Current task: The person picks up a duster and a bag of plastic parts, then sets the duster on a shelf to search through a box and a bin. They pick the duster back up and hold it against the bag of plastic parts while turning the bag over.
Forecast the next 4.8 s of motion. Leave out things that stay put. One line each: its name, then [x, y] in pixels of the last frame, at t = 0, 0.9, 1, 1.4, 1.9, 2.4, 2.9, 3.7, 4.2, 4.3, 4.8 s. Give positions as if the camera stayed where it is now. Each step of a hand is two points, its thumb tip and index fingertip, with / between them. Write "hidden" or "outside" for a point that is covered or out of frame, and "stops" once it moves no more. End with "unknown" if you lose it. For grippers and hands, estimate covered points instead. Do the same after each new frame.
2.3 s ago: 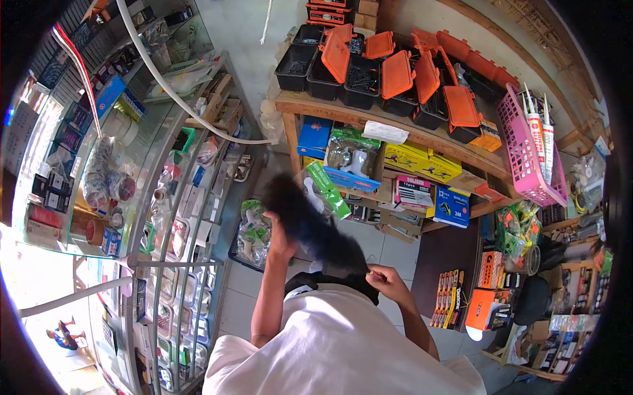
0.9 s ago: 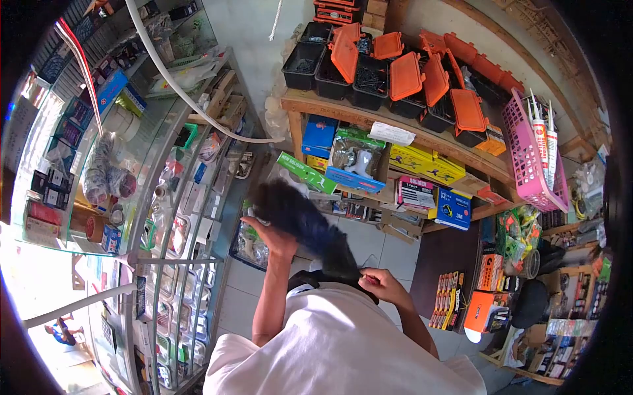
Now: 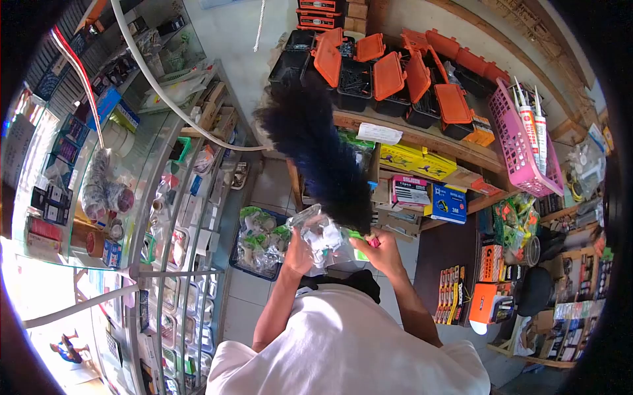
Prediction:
black feather duster with pink handle: [324, 166] [273, 222] [295, 212] [298, 251] [301, 246] [305, 243] [311, 227] [308, 230] [309, 227] [307, 248] [306, 255]
clear bag of white plastic taps with green header: [324, 240] [324, 222] [307, 223] [285, 204] [294, 212] [296, 209] [294, 223] [296, 219] [293, 219] [296, 208] [285, 205]
left hand: [292, 226]/[320, 217] [305, 240]/[308, 224] [285, 231]/[292, 222] [260, 225]/[265, 210] [267, 229]/[271, 218] [275, 231]/[280, 217] [275, 239]/[280, 226] [274, 234]/[278, 222] [258, 220]/[277, 209] [257, 225]/[276, 211] [247, 213]/[267, 200]
right hand: [354, 242]/[357, 238] [335, 267]/[336, 258] [350, 268]/[351, 260] [364, 283]/[358, 271] [369, 276]/[359, 264] [372, 273]/[363, 260] [373, 269]/[366, 256] [376, 267]/[367, 255] [374, 270]/[366, 256] [373, 275]/[363, 264] [373, 279]/[363, 268]

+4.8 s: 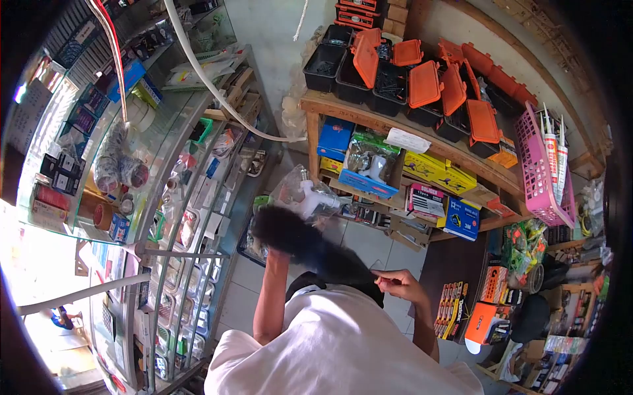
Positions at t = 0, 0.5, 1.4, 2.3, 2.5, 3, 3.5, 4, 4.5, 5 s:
black feather duster with pink handle: [319, 253] [322, 235] [343, 215] [349, 238] [361, 226] [363, 262] [359, 282] [362, 272] [493, 102] [466, 101]
clear bag of white plastic taps with green header: [305, 200] [292, 203] [301, 219] [317, 254] [318, 248] [315, 254] [321, 233] [324, 230] [328, 243] [325, 237]
left hand: [266, 204]/[287, 193] [262, 210]/[279, 197] [274, 210]/[290, 204] [300, 232]/[316, 229] [305, 232]/[318, 228] [310, 236]/[323, 230] [304, 240]/[319, 233] [304, 232]/[325, 223] [306, 229]/[331, 219] [302, 229]/[322, 216]
right hand: [382, 286]/[374, 273] [381, 282]/[374, 270] [399, 276]/[392, 261] [414, 284]/[403, 272] [418, 284]/[407, 276] [430, 289]/[418, 279] [431, 292]/[419, 285] [431, 289]/[420, 284] [499, 179]/[493, 162] [478, 174]/[472, 166]

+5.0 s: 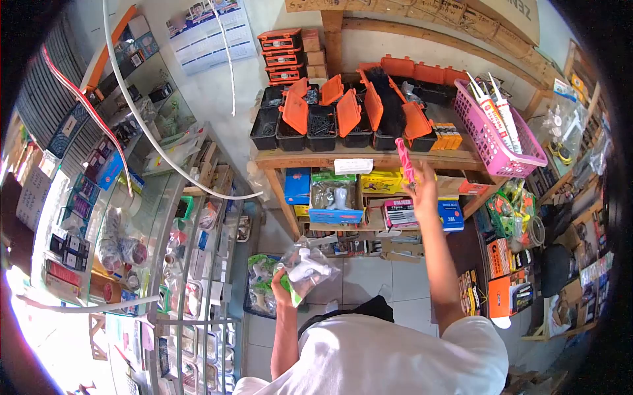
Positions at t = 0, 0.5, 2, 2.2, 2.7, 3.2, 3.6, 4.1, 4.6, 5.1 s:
black feather duster with pink handle: [390, 111] [407, 142] stops
clear bag of white plastic taps with green header: [307, 270] [326, 197] [343, 198] [337, 195] stops
clear bag of cream plastic taps with green header: hidden hidden hidden hidden [281, 280] [281, 280] [281, 280] [281, 280] [292, 299] [311, 293]
left hand: [284, 268]/[299, 252] [305, 190]/[317, 184] [345, 188]/[314, 181] [338, 194]/[307, 180] [279, 296]/[278, 298] [294, 301]/[299, 299] [290, 304]/[291, 303] [288, 310]/[289, 308] [297, 316]/[294, 312] [293, 317]/[300, 318]
right hand: [422, 166]/[416, 163] [369, 246]/[364, 245] [346, 240]/[342, 242] [348, 247]/[345, 249] [350, 292]/[349, 296] [320, 294]/[322, 298] [322, 297]/[324, 301] [309, 298]/[312, 302] [290, 306]/[293, 305] [315, 302]/[314, 301]

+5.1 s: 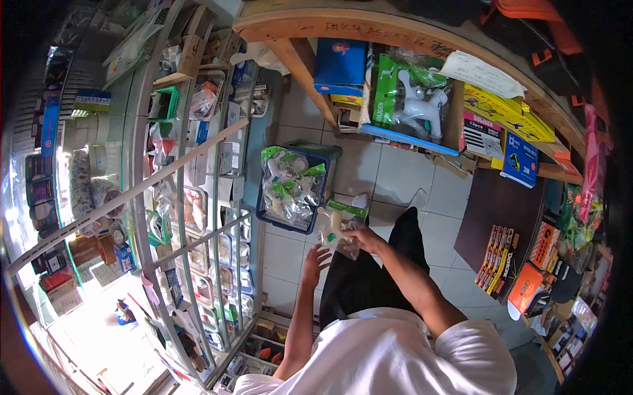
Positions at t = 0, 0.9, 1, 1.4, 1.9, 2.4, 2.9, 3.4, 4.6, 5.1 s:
black feather duster with pink handle: [590, 114] [590, 114] [590, 114] [590, 114] hidden [559, 136] [403, 191] [393, 196] [395, 202] [423, 197]
clear bag of cream plastic taps with green header: [341, 227] [377, 260] [382, 252] [380, 272] [374, 266] [339, 215] [333, 191] [324, 183] [303, 167] [328, 169]
left hand: [314, 247]/[323, 245] [355, 280]/[359, 252] [350, 268]/[356, 245] [331, 246]/[365, 233] [326, 246]/[358, 224] [291, 208]/[321, 190] [278, 179]/[319, 194] [285, 175]/[326, 163] [249, 184]/[297, 144] [275, 174]/[323, 146]
right hand: [345, 232]/[343, 225] [375, 247]/[354, 227] [380, 245]/[366, 223] [465, 221]/[452, 190] unknown

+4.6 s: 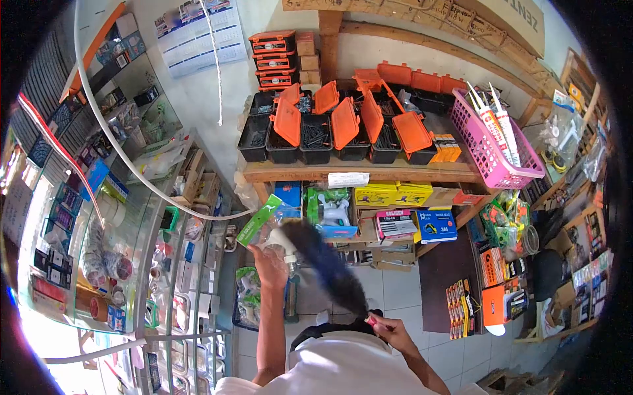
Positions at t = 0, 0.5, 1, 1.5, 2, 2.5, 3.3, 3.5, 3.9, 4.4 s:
black feather duster with pink handle: [328, 267] [345, 257] [338, 269] [334, 282] [345, 274] [343, 274] [356, 229] [321, 243] [303, 249] [267, 328]
clear bag of cream plastic taps with green header: [272, 234] [283, 236] [300, 231] [307, 233] [332, 251] [333, 257] [346, 297] [354, 304] [331, 303] [338, 295]
left hand: [246, 245]/[268, 228] [258, 243]/[280, 229] [279, 234]/[297, 222] [293, 244]/[311, 233] [307, 256]/[322, 253] [302, 260]/[320, 259] [318, 283]/[329, 292] [350, 303]/[350, 303] [321, 305]/[319, 293] [311, 286]/[327, 286]
right hand: [376, 325]/[373, 315] [380, 322]/[378, 311] [384, 324]/[381, 313] [384, 324]/[380, 313] [394, 319]/[389, 311] [392, 318]/[387, 311] [382, 305]/[387, 290] [374, 301]/[376, 284] [367, 299]/[372, 296] [345, 324]/[343, 317]

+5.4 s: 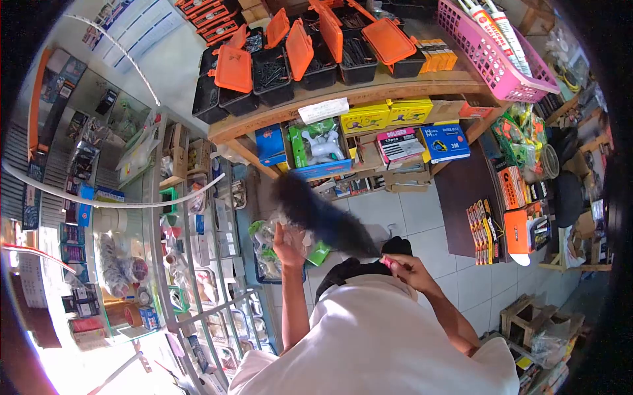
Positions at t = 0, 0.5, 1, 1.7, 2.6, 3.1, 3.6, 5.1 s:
black feather duster with pink handle: [327, 220] [314, 249] [324, 217] [325, 218] [326, 243] [328, 246] [319, 234] [319, 226]
clear bag of cream plastic taps with green header: [302, 240] [314, 220] [295, 232] [295, 235] [292, 211] [286, 210] [290, 216] [304, 245]
left hand: [277, 226]/[291, 213] [275, 232]/[288, 218] [264, 231]/[283, 216] [264, 229]/[282, 216] [254, 233]/[270, 218] [250, 232]/[271, 212] [254, 236]/[267, 216] [265, 234]/[283, 217]
right hand: [392, 267]/[385, 257] [388, 267]/[379, 260] [388, 258]/[377, 259] [394, 255]/[381, 256] [399, 265]/[389, 259] [401, 267]/[392, 264] [391, 268]/[382, 265] [391, 250]/[381, 248]

